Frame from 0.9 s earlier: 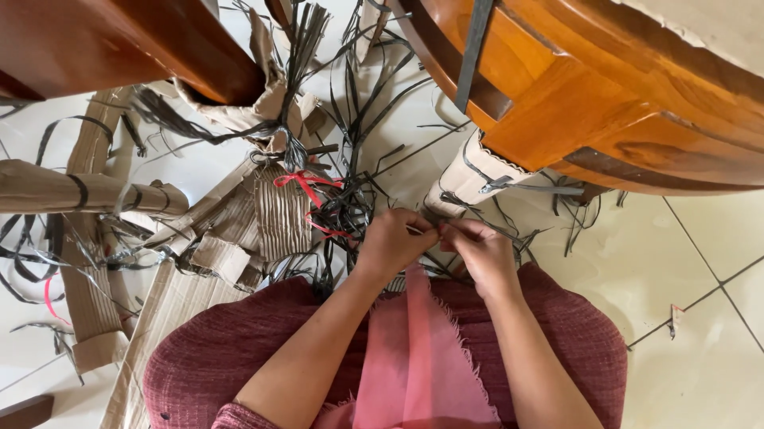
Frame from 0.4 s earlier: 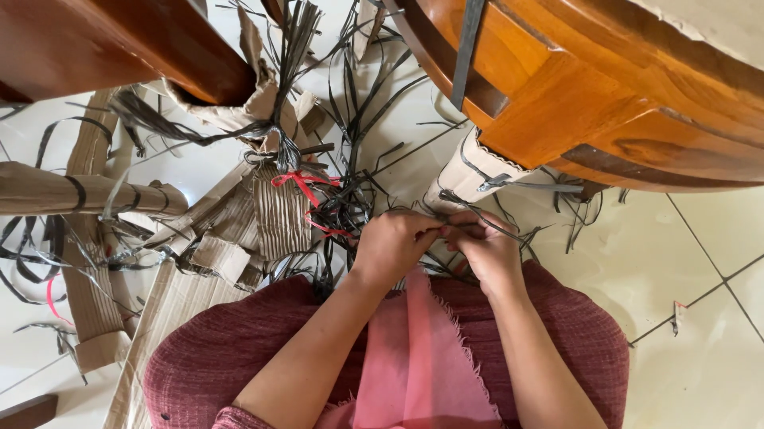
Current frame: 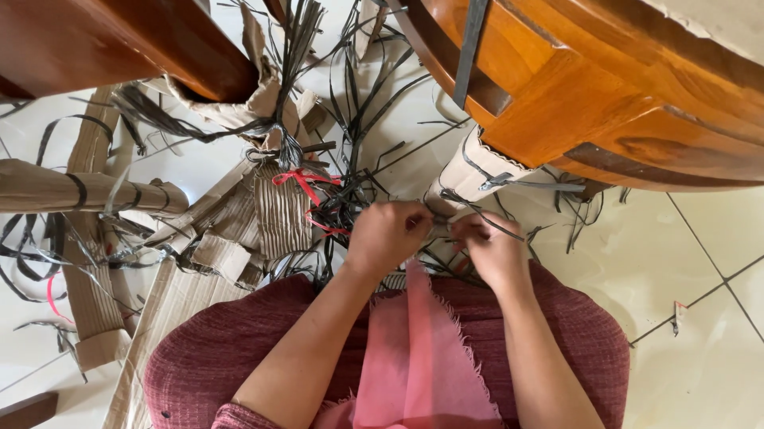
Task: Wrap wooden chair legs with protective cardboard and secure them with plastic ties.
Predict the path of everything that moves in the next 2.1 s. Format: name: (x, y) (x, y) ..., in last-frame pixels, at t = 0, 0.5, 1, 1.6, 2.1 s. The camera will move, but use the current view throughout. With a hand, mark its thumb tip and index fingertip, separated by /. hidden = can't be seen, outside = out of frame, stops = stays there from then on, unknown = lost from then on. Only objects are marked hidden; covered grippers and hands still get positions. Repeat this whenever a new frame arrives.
black plastic tie: (443, 220) (419, 219) stops
left hand: (429, 220)/(430, 214) (401, 239)/(391, 223) (396, 303)/(394, 300) (396, 372)/(394, 362) outside
right hand: (463, 230)/(452, 227) (475, 266)/(480, 244) (428, 305)/(429, 299) (415, 368)/(421, 354) outside

